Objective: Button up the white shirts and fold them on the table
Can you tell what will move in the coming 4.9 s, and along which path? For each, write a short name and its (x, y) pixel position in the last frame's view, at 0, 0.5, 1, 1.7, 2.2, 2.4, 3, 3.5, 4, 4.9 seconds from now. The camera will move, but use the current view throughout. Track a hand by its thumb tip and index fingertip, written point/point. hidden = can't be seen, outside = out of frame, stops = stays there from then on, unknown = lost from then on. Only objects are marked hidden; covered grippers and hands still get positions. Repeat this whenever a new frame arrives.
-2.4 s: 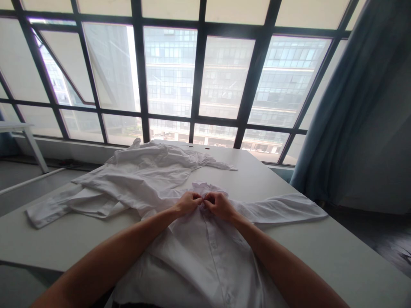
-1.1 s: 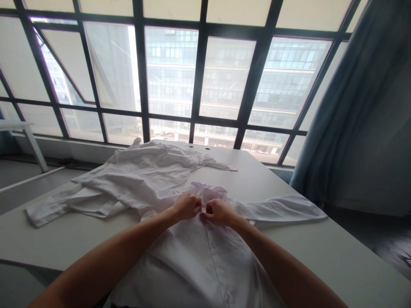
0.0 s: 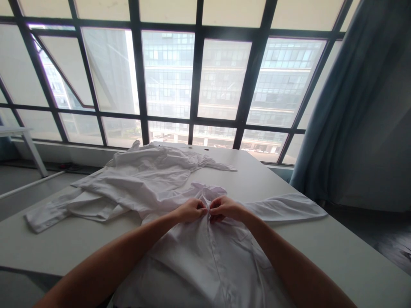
white button-up shirt: (204, 255) (204, 254) (205, 254) (204, 252) (205, 253) (205, 253) (205, 250) (205, 245) stops
left hand: (208, 211)/(203, 216) (207, 212)/(203, 217) (209, 207)/(204, 214) (205, 206)/(201, 214) (206, 207)/(205, 210) (204, 208)/(203, 208) (179, 191)/(178, 191) (174, 181)/(176, 179) (182, 180)/(181, 181) unknown
right hand: (208, 213)/(209, 215) (205, 214)/(208, 215) (205, 212)/(207, 214) (208, 209)/(209, 212) (207, 208)/(210, 212) (208, 208)/(212, 213) (240, 193)/(242, 199) (242, 191)/(241, 189) (237, 183)/(235, 184) (229, 187)/(227, 187)

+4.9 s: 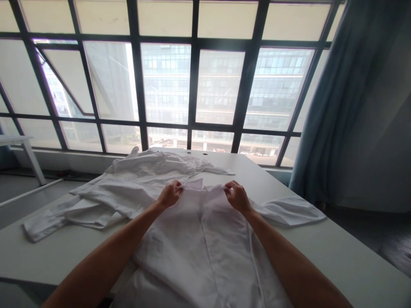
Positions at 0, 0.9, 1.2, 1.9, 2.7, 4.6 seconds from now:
white button-up shirt: (203, 248) (202, 242) (202, 213) (197, 213) (196, 221) (199, 227)
right hand: (226, 191)/(225, 191) (232, 186)/(231, 189) (229, 163)/(233, 169) (226, 189)/(227, 184) (260, 223)/(272, 224) (238, 209)/(238, 209)

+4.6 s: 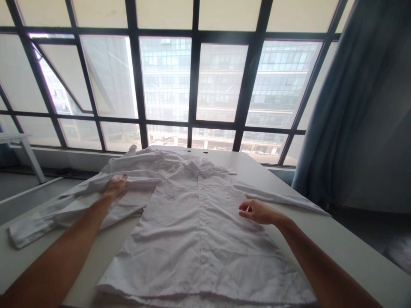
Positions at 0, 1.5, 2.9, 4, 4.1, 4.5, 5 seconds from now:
white button-up shirt: (198, 231) (199, 231) (202, 215) (201, 227) (201, 227) (201, 230) (201, 227)
left hand: (127, 173)/(122, 176) (158, 185)/(165, 182) (180, 164)/(178, 167) (200, 212)/(200, 201) (211, 234)/(214, 220) (227, 241)/(226, 242) (207, 203)/(207, 199)
right hand: (239, 213)/(240, 212) (235, 240)/(235, 234) (241, 253)/(251, 249) (238, 237)/(245, 238) (240, 236)/(244, 235) (238, 226)/(240, 225) (232, 221)/(228, 216)

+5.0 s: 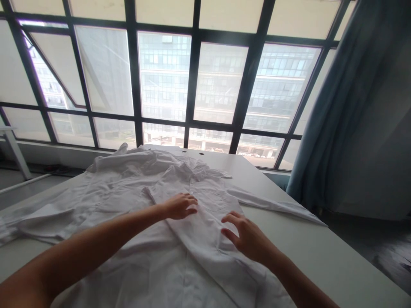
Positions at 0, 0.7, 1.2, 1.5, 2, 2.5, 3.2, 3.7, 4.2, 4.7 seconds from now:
white button-up shirt: (189, 238) (187, 230) (186, 230) (181, 228) (177, 240) (179, 241) (181, 240) (182, 239) (192, 232) (195, 232)
left hand: (197, 211)/(198, 206) (174, 183)/(172, 177) (169, 205)/(172, 193) (168, 204)/(171, 194) (157, 183)/(167, 196) (148, 201)/(147, 199) (134, 237)/(139, 234) (147, 286)/(173, 237) (216, 200)/(218, 199) (226, 190)/(225, 185)
right hand: (222, 233)/(219, 226) (200, 276)/(193, 233) (260, 184)/(269, 196) unknown

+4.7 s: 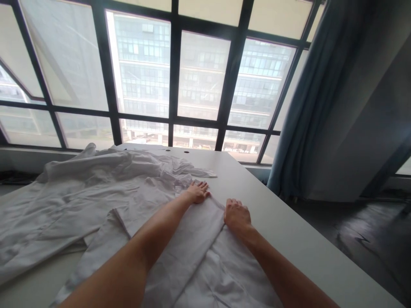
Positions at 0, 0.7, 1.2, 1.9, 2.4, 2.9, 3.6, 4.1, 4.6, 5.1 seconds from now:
white button-up shirt: (177, 244) (169, 254) (169, 252) (171, 275) (168, 284) (190, 277) (172, 276) (169, 281) (160, 272) (170, 241)
left hand: (210, 193)/(210, 186) (139, 207)/(141, 197) (142, 201)/(145, 192) (108, 242)/(108, 228) (82, 299)/(60, 306) (179, 297)/outside (156, 286)/(170, 243) outside/(166, 259) (174, 237)/(180, 232) (200, 195)/(197, 186)
right hand: (228, 209)/(227, 205) (211, 214)/(210, 203) (209, 209)/(209, 199) (227, 228)/(236, 230) (234, 248)/(233, 241) (224, 238)/(218, 221) (170, 264)/(173, 244) (163, 278)/(173, 244) (156, 285)/(153, 265) (154, 295)/(153, 259)

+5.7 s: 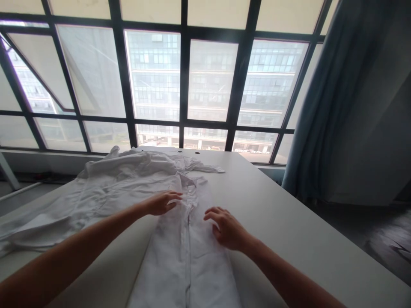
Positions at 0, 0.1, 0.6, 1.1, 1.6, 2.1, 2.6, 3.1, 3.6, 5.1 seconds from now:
white button-up shirt: (189, 241) (189, 241) (186, 241) (192, 222) (190, 235) (190, 233) (191, 229) (187, 225) (192, 242) (220, 215)
left hand: (177, 204)/(184, 200) (156, 221)/(165, 218) outside/(168, 279) (152, 203)/(167, 218) (173, 199)/(162, 209) (169, 202)/(166, 196) (188, 254)/(193, 226) (180, 249)/(184, 221) (183, 214)/(184, 200) (170, 217)/(167, 206)
right hand: (215, 229)/(202, 222) (225, 227)/(212, 219) (226, 303)/(200, 263) (220, 215)/(211, 227) (208, 213)/(208, 215) (209, 211)/(211, 200) (197, 230)/(198, 214) (191, 242)/(197, 218) (185, 217)/(187, 203) (200, 238)/(199, 220)

